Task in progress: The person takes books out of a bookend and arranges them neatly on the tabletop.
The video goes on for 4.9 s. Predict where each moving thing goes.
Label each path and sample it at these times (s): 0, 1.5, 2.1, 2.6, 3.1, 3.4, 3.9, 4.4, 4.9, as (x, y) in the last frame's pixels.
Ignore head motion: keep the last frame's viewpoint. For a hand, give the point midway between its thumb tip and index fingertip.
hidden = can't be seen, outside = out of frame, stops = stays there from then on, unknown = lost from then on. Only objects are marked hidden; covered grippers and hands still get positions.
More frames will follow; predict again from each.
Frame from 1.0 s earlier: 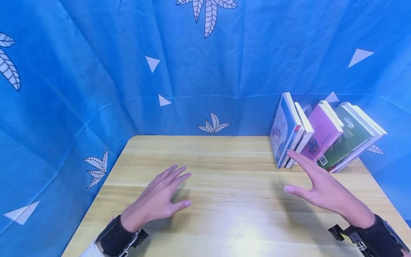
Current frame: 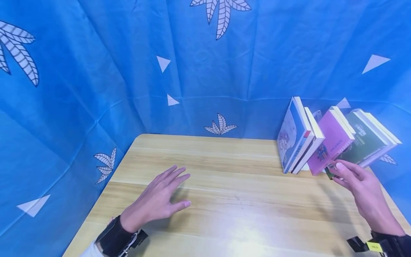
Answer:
pink book: (330, 141) (328, 139) (327, 140) (339, 147) (325, 158) (314, 166) (290, 184) (260, 197) (251, 194)
left hand: (185, 189) (186, 191) (187, 193) (189, 193) (190, 194) (194, 196) (202, 200) (218, 203) (233, 196)
right hand: (333, 164) (316, 158) (315, 157) (329, 162) unknown

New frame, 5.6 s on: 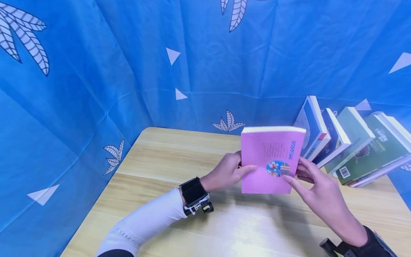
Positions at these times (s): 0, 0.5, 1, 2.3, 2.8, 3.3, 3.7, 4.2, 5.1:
pink book: (271, 161) (286, 144) (277, 151) (284, 162) (277, 163) (282, 163) (284, 160) stops
light green book: (350, 139) (350, 139) (350, 139) (350, 139) (350, 139) (353, 139) (352, 140) (354, 140) (352, 149)
left hand: (254, 162) (260, 147) (260, 151) (257, 162) (256, 162) (256, 163) (258, 155) (270, 160) (263, 180)
right hand: (285, 169) (304, 168) (313, 171) (343, 164) (352, 155) (341, 158) (342, 156) (345, 157) (347, 161)

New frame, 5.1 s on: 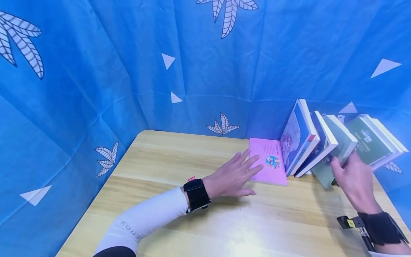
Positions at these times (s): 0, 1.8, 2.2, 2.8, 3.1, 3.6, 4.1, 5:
light green book: (336, 149) hidden (304, 174) (273, 185) (270, 187) (264, 191) (260, 185) (230, 154)
left hand: (255, 180) (234, 175) (235, 173) (242, 181) (243, 190) (242, 191) (238, 181) (217, 145)

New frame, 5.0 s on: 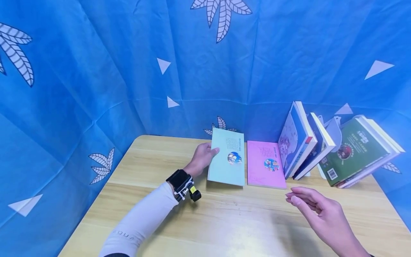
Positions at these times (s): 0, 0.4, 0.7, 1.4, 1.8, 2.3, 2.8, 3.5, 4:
left hand: (214, 148) (217, 150) (217, 152) (215, 155) (214, 156) (215, 155) (219, 152) (233, 164) (234, 181)
right hand: (288, 196) (290, 196) (289, 196) (291, 198) (292, 198) (298, 195) (320, 174) (328, 155) (322, 152)

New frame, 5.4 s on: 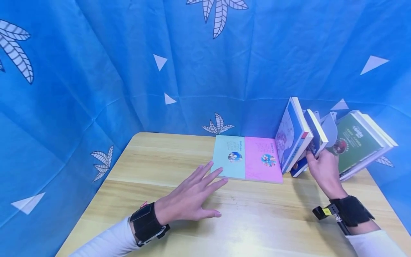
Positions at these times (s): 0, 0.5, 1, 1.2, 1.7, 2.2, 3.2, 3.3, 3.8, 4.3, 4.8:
dark blue Wimpy Kid book: (311, 143) (316, 149) (324, 164) (333, 170) (332, 179) (302, 186) (260, 201) (258, 201) (255, 200) (246, 189) (225, 163)
right hand: (307, 156) (318, 155) (330, 176) (341, 178) (344, 183) (317, 191) (269, 199) (268, 200) (262, 199) (265, 194) (267, 194)

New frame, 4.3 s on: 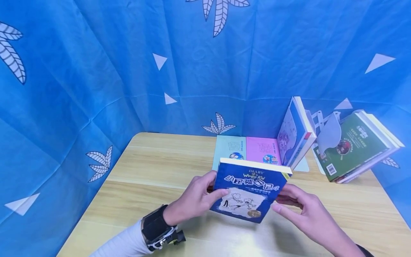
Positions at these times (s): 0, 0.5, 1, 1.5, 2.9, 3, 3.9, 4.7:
dark blue Wimpy Kid book: (248, 191) (225, 164) (201, 146) (192, 146) (197, 153) stops
left hand: (226, 185) (206, 159) (184, 138) (176, 137) (185, 148) (184, 148) (172, 154) (180, 182)
right hand: (267, 197) (269, 196) (270, 198) (273, 197) (353, 168) (358, 167) (355, 164) (345, 159)

